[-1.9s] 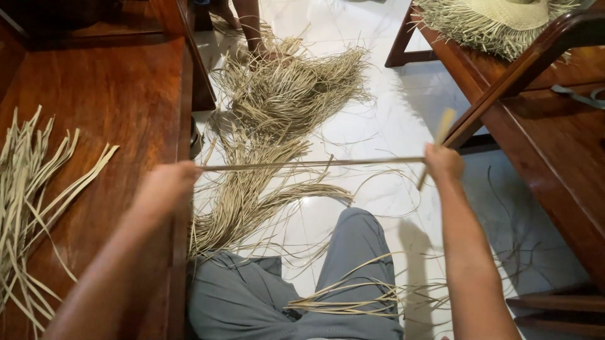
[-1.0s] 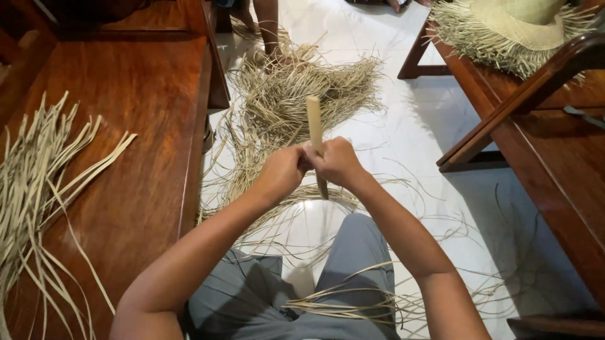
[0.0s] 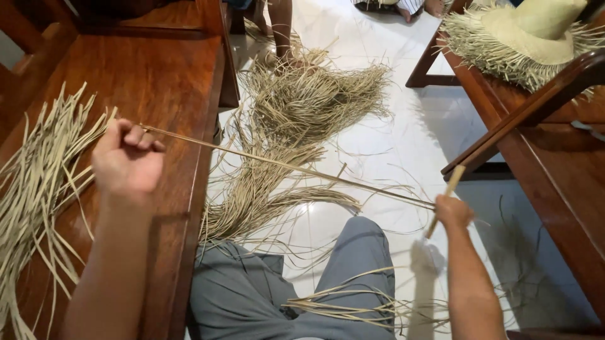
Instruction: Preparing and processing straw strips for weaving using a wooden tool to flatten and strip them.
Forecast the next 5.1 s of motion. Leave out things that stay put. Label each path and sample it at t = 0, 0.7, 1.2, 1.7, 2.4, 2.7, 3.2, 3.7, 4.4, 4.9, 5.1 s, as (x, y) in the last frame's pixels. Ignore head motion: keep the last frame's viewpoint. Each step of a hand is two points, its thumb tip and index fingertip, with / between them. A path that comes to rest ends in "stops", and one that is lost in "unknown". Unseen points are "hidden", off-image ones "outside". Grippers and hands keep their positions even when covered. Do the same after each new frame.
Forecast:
flat bamboo stick: (444, 201) (387, 186) (377, 145) (435, 207) (334, 148) (341, 130) (408, 164) (379, 148) (324, 157) (317, 166) (331, 155)
small bunch of straw strips: (284, 166) (350, 191) (338, 177) (342, 178) (321, 162) (325, 154) (309, 178) (325, 168) (317, 177) (313, 183) (309, 181)
left hand: (133, 123)/(128, 135) (346, 185)/(349, 196) (308, 160)/(311, 165) (246, 123)/(248, 130) (320, 174)/(319, 176) (321, 158)/(324, 174) (229, 178)/(238, 207) (250, 163)/(246, 174) (329, 182)/(331, 189) (322, 192)/(322, 201) (319, 184)/(325, 194)
right hand: (440, 197)/(440, 208) (348, 175)/(348, 187) (367, 142)/(370, 158) (427, 198)/(433, 209) (319, 152)/(336, 170) (325, 132)/(344, 151) (401, 162)/(407, 174) (369, 151)/(385, 163) (321, 168)/(339, 176) (318, 179)/(331, 183) (321, 160)/(336, 169)

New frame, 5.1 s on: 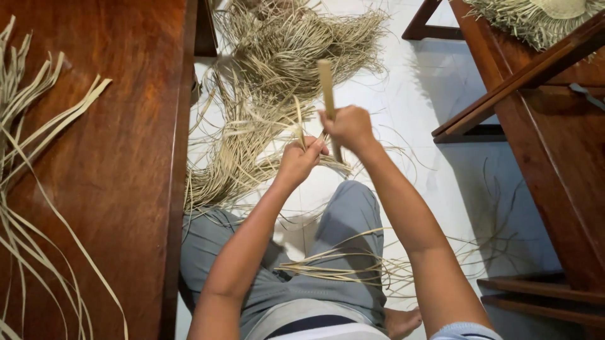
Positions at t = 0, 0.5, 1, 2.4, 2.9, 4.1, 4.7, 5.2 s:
flat bamboo stick: (331, 110) (379, 122) (445, 189) (375, 126) (421, 175) (316, 98) (404, 139) (439, 141)
small bunch of straw strips: (307, 140) (300, 144) (122, 83) (315, 148) (289, 159) (303, 114) (303, 139) (274, 117)
left hand: (320, 144)/(324, 154) (274, 150)/(291, 160) (159, 128)/(169, 110) (297, 156)/(308, 169) (231, 147)/(240, 163) (309, 129)/(309, 135) (258, 133)/(270, 143) (272, 127)/(284, 124)
right hand: (321, 116)/(335, 127) (370, 122)/(378, 135) (440, 185)/(442, 193) (364, 124)/(371, 140) (418, 179)/(419, 192) (311, 110)/(327, 118) (395, 133)/(404, 145) (431, 150)/(429, 150)

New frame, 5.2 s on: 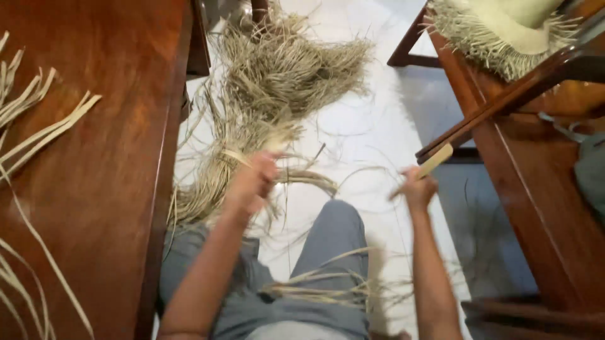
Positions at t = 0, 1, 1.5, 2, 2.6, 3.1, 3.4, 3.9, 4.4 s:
flat bamboo stick: (421, 172) (386, 132) (490, 172) (325, 117) (397, 107) (516, 170) (410, 106) (332, 97) (376, 165)
small bunch of straw strips: (269, 146) (298, 167) (180, 165) (272, 102) (309, 132) (185, 89) (292, 90) (305, 106) (274, 93)
left hand: (267, 156)/(279, 153) (283, 171)/(288, 180) (213, 176)/(216, 178) (297, 145)/(303, 145) (287, 143)/(287, 151) (219, 138)/(205, 150) (304, 126)/(300, 138) (307, 128)/(303, 137) (257, 74)/(270, 84)
right hand: (414, 180)/(412, 180) (375, 125)/(374, 140) (479, 163)/(478, 171) (310, 125)/(301, 123) (389, 108)/(401, 123) (499, 173)/(504, 179) (390, 107)/(378, 108) (320, 98)/(326, 114) (373, 161)/(373, 171)

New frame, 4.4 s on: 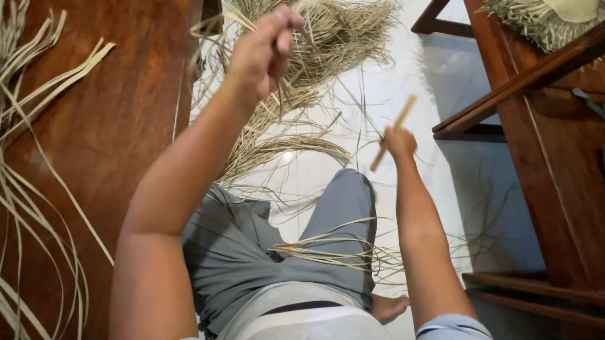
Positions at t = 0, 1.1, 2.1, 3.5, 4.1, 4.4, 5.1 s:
flat bamboo stick: (392, 133) (362, 69) (475, 162) (396, 81) (413, 168) (421, 134) (379, 116)
small bunch of straw strips: (293, 42) (333, 71) (189, 5) (318, 95) (297, 79) (278, 52) (330, 98)
left hand: (281, 12)/(296, 25) (333, 89)/(331, 100) (220, 48)/(220, 60) (341, 93)/(347, 105) (239, 30)/(253, 36) (295, 83)/(302, 85) (322, 92)/(326, 102)
right hand: (389, 128)/(388, 139) (347, 63)/(341, 83) (465, 157)/(471, 165) (367, 64)/(363, 79) (417, 155)/(409, 165) (417, 128)/(415, 130) (370, 110)/(374, 124)

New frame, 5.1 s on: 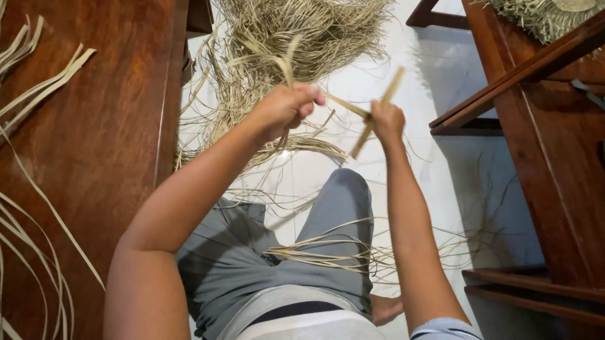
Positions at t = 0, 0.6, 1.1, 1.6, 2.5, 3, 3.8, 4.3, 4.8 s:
flat bamboo stick: (377, 112) (435, 188) (345, 160) (372, 172) (463, 236) (383, 189) (380, 144) (375, 183) (383, 165)
small bunch of straw strips: (326, 96) (235, 38) (335, 150) (355, 178) (369, 229) (317, 160) (360, 84) (340, 139) (438, 166)
left hand: (316, 91)/(321, 101) (243, 61)/(246, 58) (312, 181)/(314, 184) (356, 202)/(347, 187) (290, 235)/(292, 231) (300, 185)/(300, 187) (324, 159)/(290, 140) (291, 108)/(299, 96) (258, 150)/(261, 156)
right hand: (368, 107)/(373, 120) (431, 188)/(428, 193) (336, 144)/(327, 147) (356, 161)/(357, 156) (447, 221)/(459, 226) (375, 166)/(367, 155) (367, 117)/(354, 124) (361, 178)/(364, 176) outside

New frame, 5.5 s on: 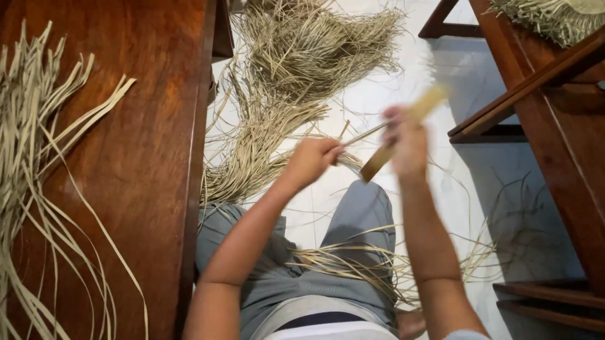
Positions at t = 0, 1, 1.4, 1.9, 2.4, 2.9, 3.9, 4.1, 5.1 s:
flat bamboo stick: (403, 133) (346, 118) (338, 118) (402, 139) (455, 101) (346, 94) (462, 117) (371, 88) (458, 172)
small bunch of straw strips: (361, 136) (330, 110) (327, 109) (346, 122) (296, 39) (333, 88) (259, 37) (325, 83) (315, 100)
left hand: (338, 153)/(341, 150) (333, 123)/(326, 129) (326, 130)/(323, 133) (296, 120)/(295, 125) (269, 47)/(273, 46) (331, 96)/(327, 101) (227, 45)/(228, 52) (320, 86)/(321, 86) (172, 42)/(171, 55)
right hand: (399, 108)/(394, 109) (332, 102)/(334, 107) (328, 100)/(339, 114) (407, 121)/(410, 133) (438, 96)/(442, 94) (331, 73)/(349, 85) (451, 108)/(458, 114) (359, 67)/(360, 70) (470, 145)/(469, 163)

